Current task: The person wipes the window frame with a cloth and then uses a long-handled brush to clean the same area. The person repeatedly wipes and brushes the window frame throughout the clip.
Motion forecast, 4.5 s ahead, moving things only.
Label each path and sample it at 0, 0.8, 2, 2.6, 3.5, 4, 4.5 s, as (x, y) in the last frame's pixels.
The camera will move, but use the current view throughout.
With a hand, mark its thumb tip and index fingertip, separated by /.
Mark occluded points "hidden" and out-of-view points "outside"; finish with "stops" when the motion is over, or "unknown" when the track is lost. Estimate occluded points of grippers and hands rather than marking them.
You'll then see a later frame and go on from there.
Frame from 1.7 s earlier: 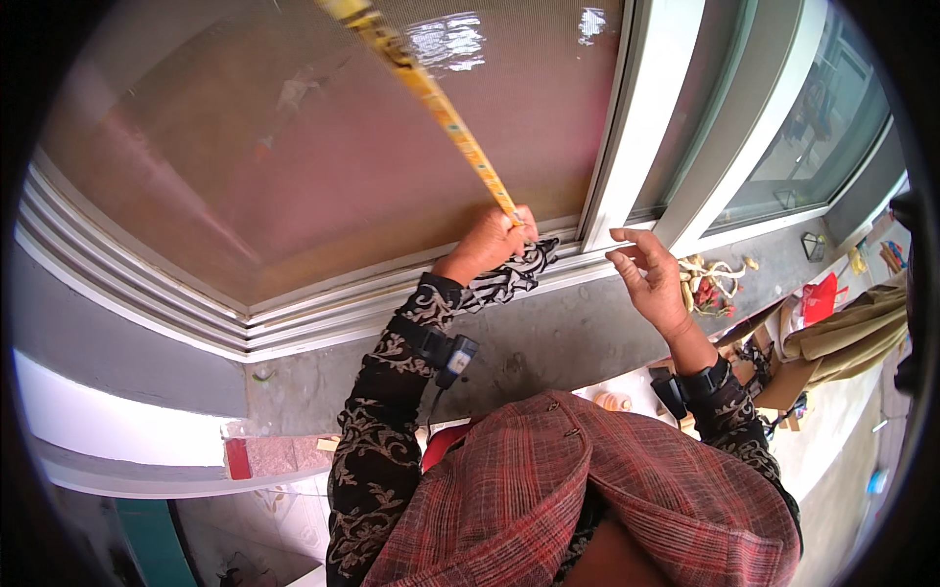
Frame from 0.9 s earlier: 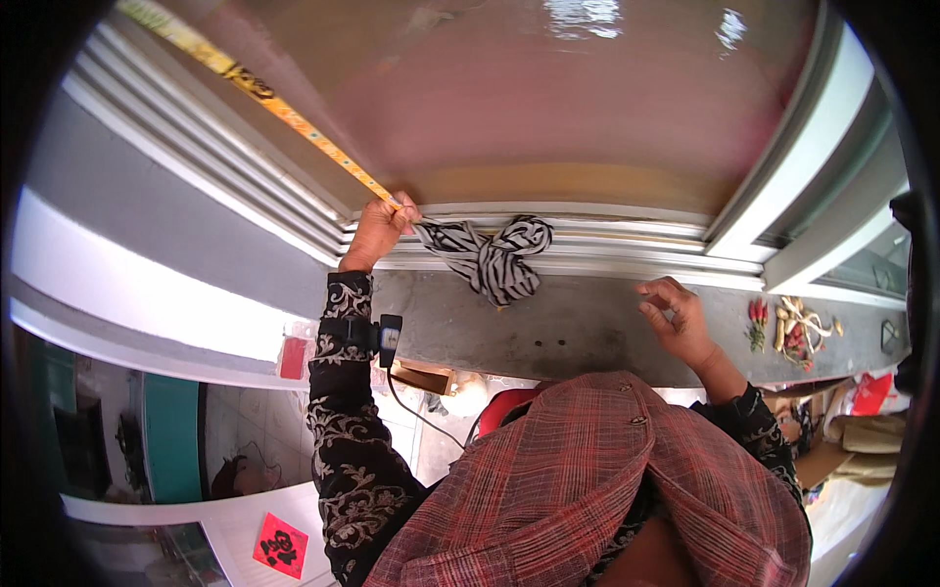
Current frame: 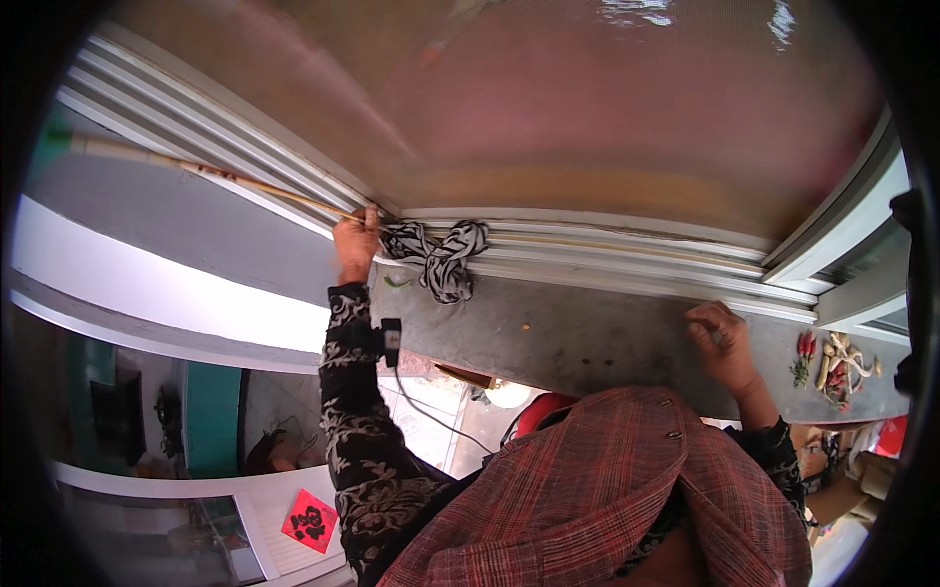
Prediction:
fly swatter with yellow-orange handle and green head: (220, 175) (330, 102) (709, 198) (794, 186) hidden hidden hidden
zebra-striped cloth: (441, 257) (438, 254) (460, 255) (509, 254) (721, 298) (669, 296) (547, 280)
left hand: (372, 205)/(375, 223) (401, 190)/(401, 212) (487, 261)/(452, 220) (524, 262)/(520, 245) (717, 308)/(736, 291) (660, 291)/(677, 285) (533, 276)/(553, 258)
right hand: (694, 328)/(691, 318) (690, 325)/(688, 316) (518, 227)/(513, 220) (567, 223)/(573, 220) (826, 271)/(833, 272) (832, 277)/(837, 284) (733, 272)/(734, 274)

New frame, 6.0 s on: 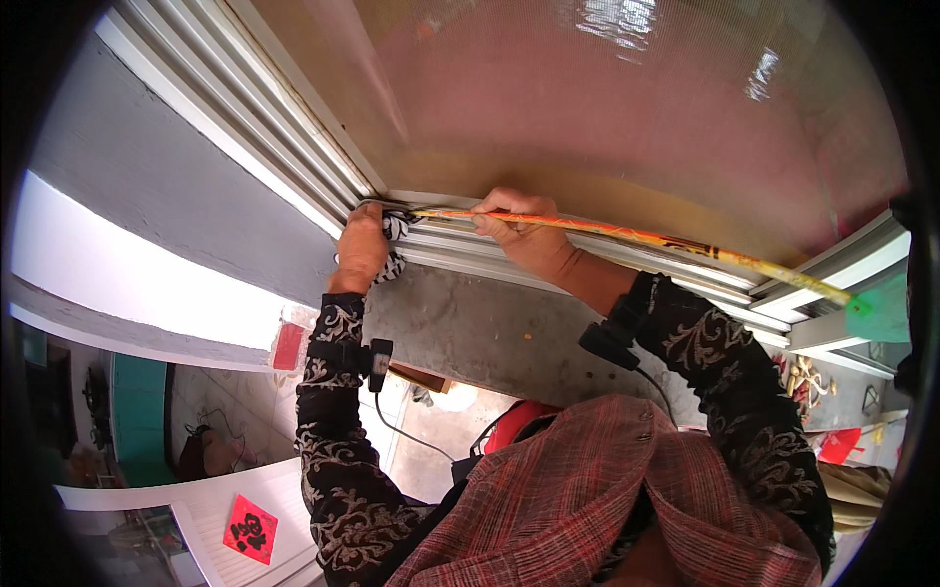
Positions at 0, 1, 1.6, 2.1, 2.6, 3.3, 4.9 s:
fly swatter with yellow-orange handle and green head: (661, 241) (872, 309) (885, 287) (862, 360) (850, 357) (817, 397) (671, 249)
zebra-striped cloth: (389, 238) (639, 280) (687, 287) (613, 275) (559, 266) (520, 275) (416, 243)
left hand: (371, 226)/(377, 213) (632, 278)/(639, 278) (692, 306)/(690, 301) (612, 275)/(621, 273) (538, 243)/(550, 224) (505, 250)/(499, 222) (412, 236)/(410, 217)
right hand: (476, 218)/(476, 217) (764, 284)/(768, 286) (775, 286)/(779, 291) (751, 302)/(751, 304) (805, 323)/(800, 319) (707, 339)/(709, 338) (502, 224)/(506, 220)

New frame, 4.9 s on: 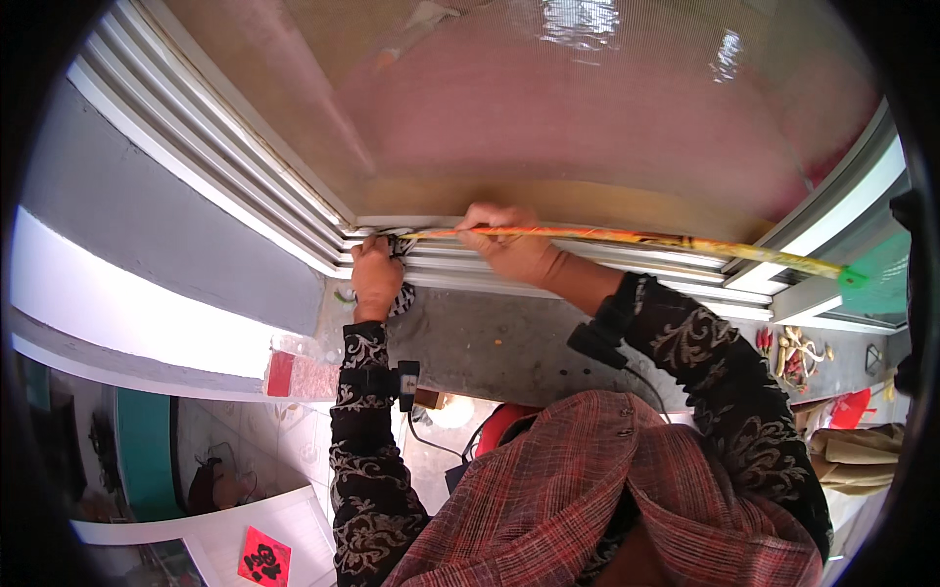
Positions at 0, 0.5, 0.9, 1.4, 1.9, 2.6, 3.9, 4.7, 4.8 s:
fly swatter with yellow-orange handle and green head: (639, 238) (828, 317) (873, 322) (823, 189) (871, 207) (866, 328) (860, 365) (830, 342) (830, 341)
zebra-striped cloth: (394, 267) (543, 270) (637, 278) (674, 287) (657, 286) (556, 275) (559, 280) (533, 271) (511, 275)
left hand: (389, 261)/(385, 243) (545, 272)/(551, 258) (652, 289)/(660, 279) (708, 298)/(711, 285) (659, 288)/(665, 283) (553, 275)/(560, 266) (558, 276)/(568, 261) (527, 266)/(537, 246) (507, 264)/(509, 242)
right hand: (461, 236)/(466, 233) (662, 274)/(667, 271) (758, 285)/(765, 284) (751, 247)/(756, 247) (746, 247)/(751, 249) (739, 286)/(737, 283) (717, 299)/(714, 295) (707, 296)/(702, 290) (689, 292)/(684, 286)

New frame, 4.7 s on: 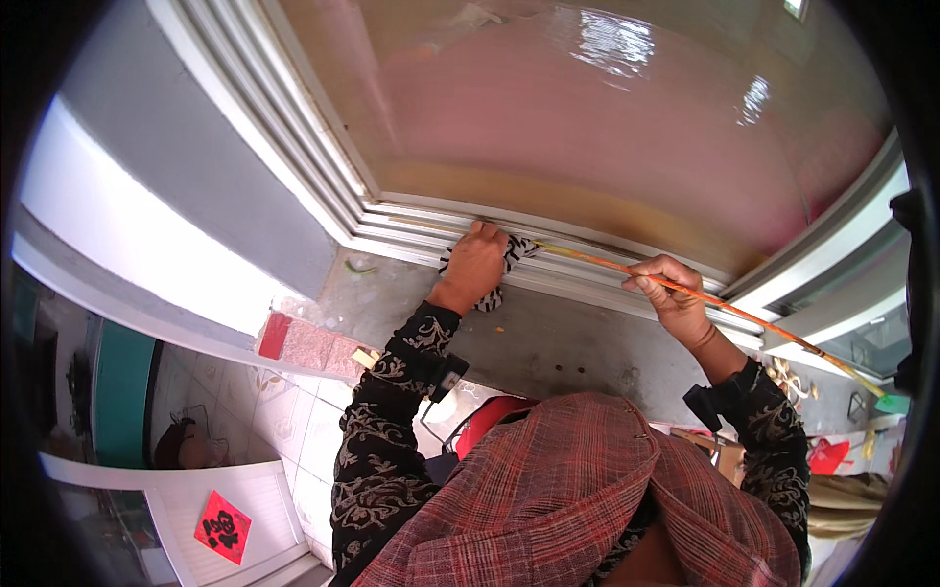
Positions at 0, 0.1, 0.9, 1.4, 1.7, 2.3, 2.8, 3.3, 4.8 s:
fly swatter with yellow-orange handle and green head: (778, 330) (780, 330) (575, 222) (610, 211) (575, 203) (583, 193) (614, 208) (634, 214) (608, 198)
zebra-striped cloth: (495, 261) (475, 261) (393, 237) (400, 235) (402, 240) (407, 239) (427, 242) (465, 261) (524, 300)
left hand: (491, 257)/(501, 240) (472, 251)/(476, 233) (396, 221)/(368, 205) (396, 224)/(384, 207) (393, 224)/(384, 209) (400, 227)/(396, 214) (433, 251)/(433, 231) (465, 266)/(467, 246) (522, 302)/(539, 282)
right hand: (638, 280)/(636, 276) (617, 273)/(614, 268) (420, 203)/(417, 200) (429, 188)/(424, 184) (416, 194)/(412, 193) (431, 194)/(427, 194) (470, 211)/(469, 209) (496, 222)/(494, 221) (533, 240)/(534, 241)

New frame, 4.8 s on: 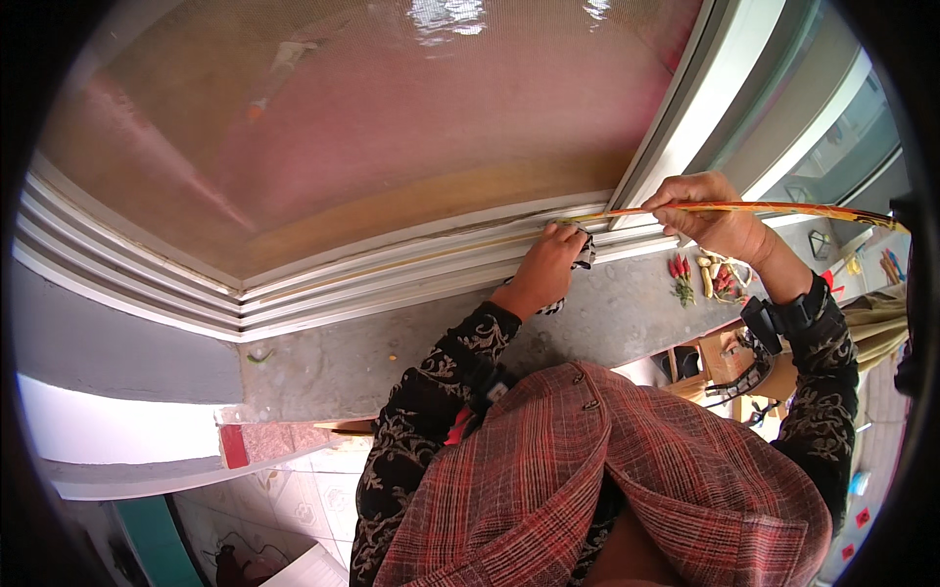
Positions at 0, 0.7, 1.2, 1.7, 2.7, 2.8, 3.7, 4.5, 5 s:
fly swatter with yellow-orange handle and green head: (808, 210) (850, 264) (851, 280) (845, 316) (821, 320) (820, 319) (822, 331) (816, 307) (815, 283)
zebra-striped cloth: (566, 264) (593, 258) (588, 255) (586, 261) (578, 305) (586, 314) (515, 272) (538, 198) (525, 216)
left hand: (561, 266)/(583, 236) (574, 284)/(600, 263) (576, 281)/(593, 271) (579, 282)/(590, 256) (568, 287)/(534, 293) (582, 296)/(540, 295) (488, 240)/(470, 210) (546, 232)/(577, 189) (537, 250)/(564, 224)
right hand: (655, 217)/(649, 215) (729, 233)/(724, 232) (744, 253)/(741, 255) (750, 283)/(746, 283) (725, 297)/(718, 290) (727, 298)/(718, 293) (738, 296)/(729, 293) (725, 266)/(715, 261) (685, 231)/(681, 233)

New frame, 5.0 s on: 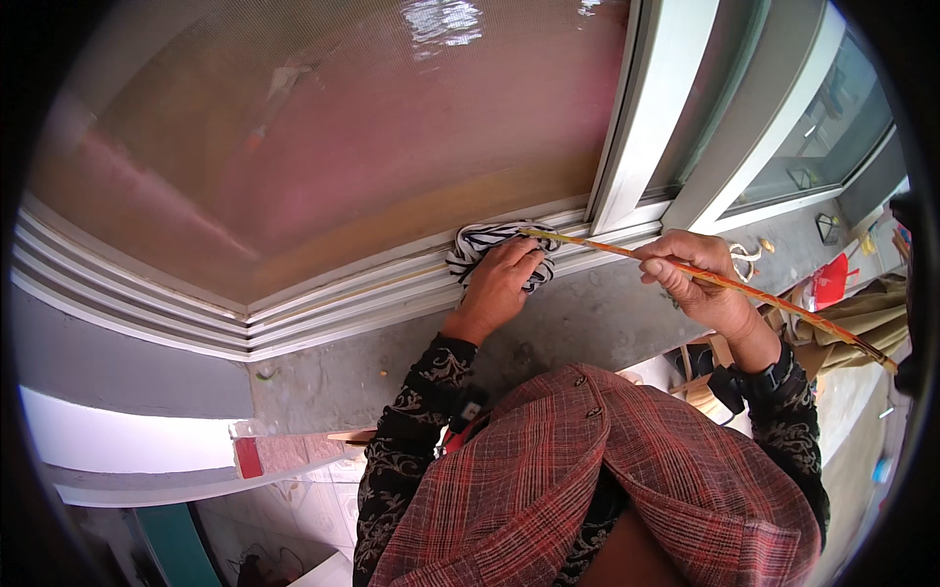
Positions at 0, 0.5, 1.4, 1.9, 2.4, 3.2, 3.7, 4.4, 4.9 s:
fly swatter with yellow-orange handle and green head: (808, 316) (831, 284) (832, 266) (837, 255) (741, 60) outside (343, 36) (125, 262) (140, 360)
zebra-striped cloth: (496, 252) (522, 255) (552, 228) (559, 231) (573, 243) (555, 272) (573, 261) (505, 278) (499, 282)
left hand: (518, 284)/(542, 256) (516, 281)/(526, 245) (558, 246)/(573, 219) (552, 253)/(574, 224) (575, 242)/(575, 192) (575, 152)/(577, 160) (548, 150)/(542, 182) (334, 236)/(330, 265) (320, 269)/(326, 295)
right hand: (648, 265)/(647, 265) (679, 247)/(676, 243) (697, 234)/(698, 222) (672, 225)/(673, 215) (612, 183)/(616, 179) (624, 203)/(621, 154) (621, 302)/(624, 292) (641, 310)/(643, 307) (637, 301)/(640, 302)

